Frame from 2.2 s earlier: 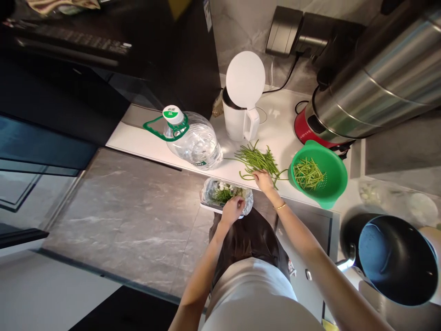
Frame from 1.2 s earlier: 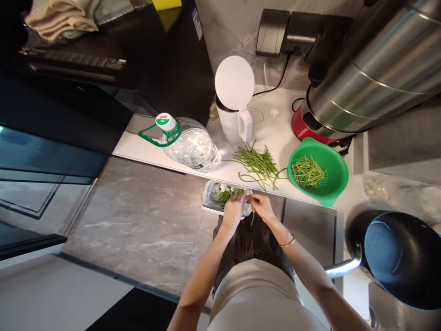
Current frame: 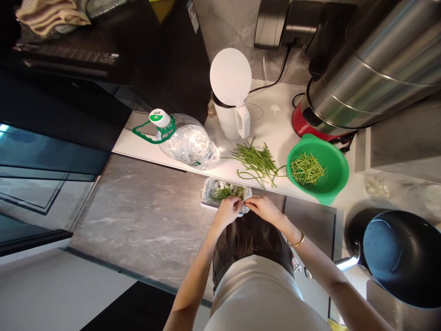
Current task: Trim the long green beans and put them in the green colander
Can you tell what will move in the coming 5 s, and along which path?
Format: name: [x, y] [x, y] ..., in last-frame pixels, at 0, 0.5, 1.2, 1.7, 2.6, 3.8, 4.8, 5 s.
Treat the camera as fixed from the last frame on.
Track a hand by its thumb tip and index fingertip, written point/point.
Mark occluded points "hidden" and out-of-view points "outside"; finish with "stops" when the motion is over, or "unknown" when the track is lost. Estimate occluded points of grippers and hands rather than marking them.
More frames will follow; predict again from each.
left hand: [242, 202]/[244, 206] [244, 197]/[243, 206] [241, 197]/[241, 203] [239, 194]/[240, 196] [241, 197]/[241, 206] [244, 201]/[244, 204] [241, 196]/[243, 196] [247, 199]/[249, 200]
right hand: [247, 204]/[245, 207] [247, 200]/[245, 201] [247, 202]/[241, 201] [245, 198]/[243, 196] [257, 189]/[255, 189] [250, 205]/[244, 203] [253, 198]/[252, 194] [253, 202]/[247, 198]

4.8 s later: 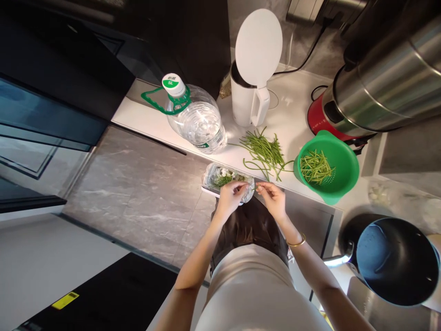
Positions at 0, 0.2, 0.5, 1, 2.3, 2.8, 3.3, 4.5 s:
long green bean: [252, 186] [253, 186] [253, 188] [267, 184] [263, 206] hidden hidden hidden
curved long green bean: [252, 164] [252, 164] [252, 164] [252, 164] [252, 164] [255, 163] [241, 165] [240, 191]
left hand: [248, 185]/[250, 185] [254, 188]/[256, 190] [254, 191]/[253, 192] [228, 188]/[228, 188] [230, 177]/[232, 176] [237, 190]/[236, 191] [234, 179]/[235, 175] [238, 189]/[241, 185]
right hand: [260, 188]/[259, 185] [259, 192]/[254, 187] [259, 195]/[253, 191] [278, 181]/[280, 175] [263, 197]/[262, 195] [264, 172]/[262, 169] [242, 166]/[239, 164] [242, 194]/[239, 198]

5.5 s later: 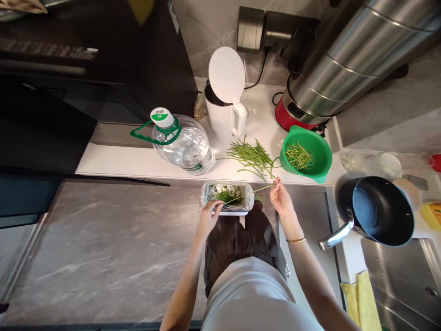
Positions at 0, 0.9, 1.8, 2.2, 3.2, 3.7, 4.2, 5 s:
curved long green bean: [249, 193] [253, 199] [305, 159] hidden hidden hidden hidden hidden
long green bean: hidden hidden hidden [251, 165] [242, 191] [251, 189] [274, 176] [257, 192]
left hand: [222, 205]/[224, 203] [250, 205]/[254, 205] [232, 200]/[233, 196] [237, 192]/[237, 192] [240, 193]/[244, 191] [237, 199]/[241, 198] [221, 200]/[223, 202] [250, 199]/[254, 198]
right hand: [278, 182]/[281, 178] [252, 193]/[252, 195] [299, 161]/[304, 155] [252, 168]/[248, 165] [245, 193]/[241, 195] [263, 175]/[262, 176] [284, 174]/[286, 172] [264, 180]/[261, 177]

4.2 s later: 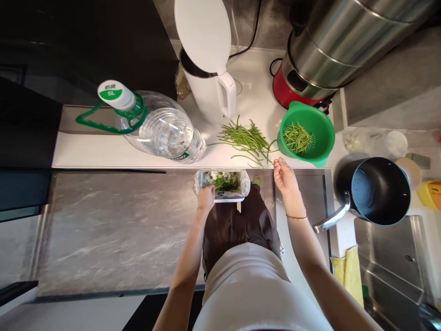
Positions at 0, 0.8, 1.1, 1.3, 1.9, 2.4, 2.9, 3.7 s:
long green bean: [269, 163] [251, 181] [245, 183] [237, 180] [243, 182] [244, 184] [245, 186] [309, 157]
left hand: [214, 188]/[217, 190] [243, 189]/[248, 187] [239, 189]/[244, 189] [229, 180]/[234, 178] [234, 182]/[236, 181] [240, 185]/[243, 186] [242, 186]/[244, 187] [221, 187]/[222, 179]
right hand: [280, 160]/[282, 158] [258, 169]/[255, 165] [246, 181]/[243, 176] [242, 187]/[237, 182] [248, 187]/[246, 183] [252, 187]/[246, 183] [248, 187]/[246, 182] [303, 155]/[318, 143]

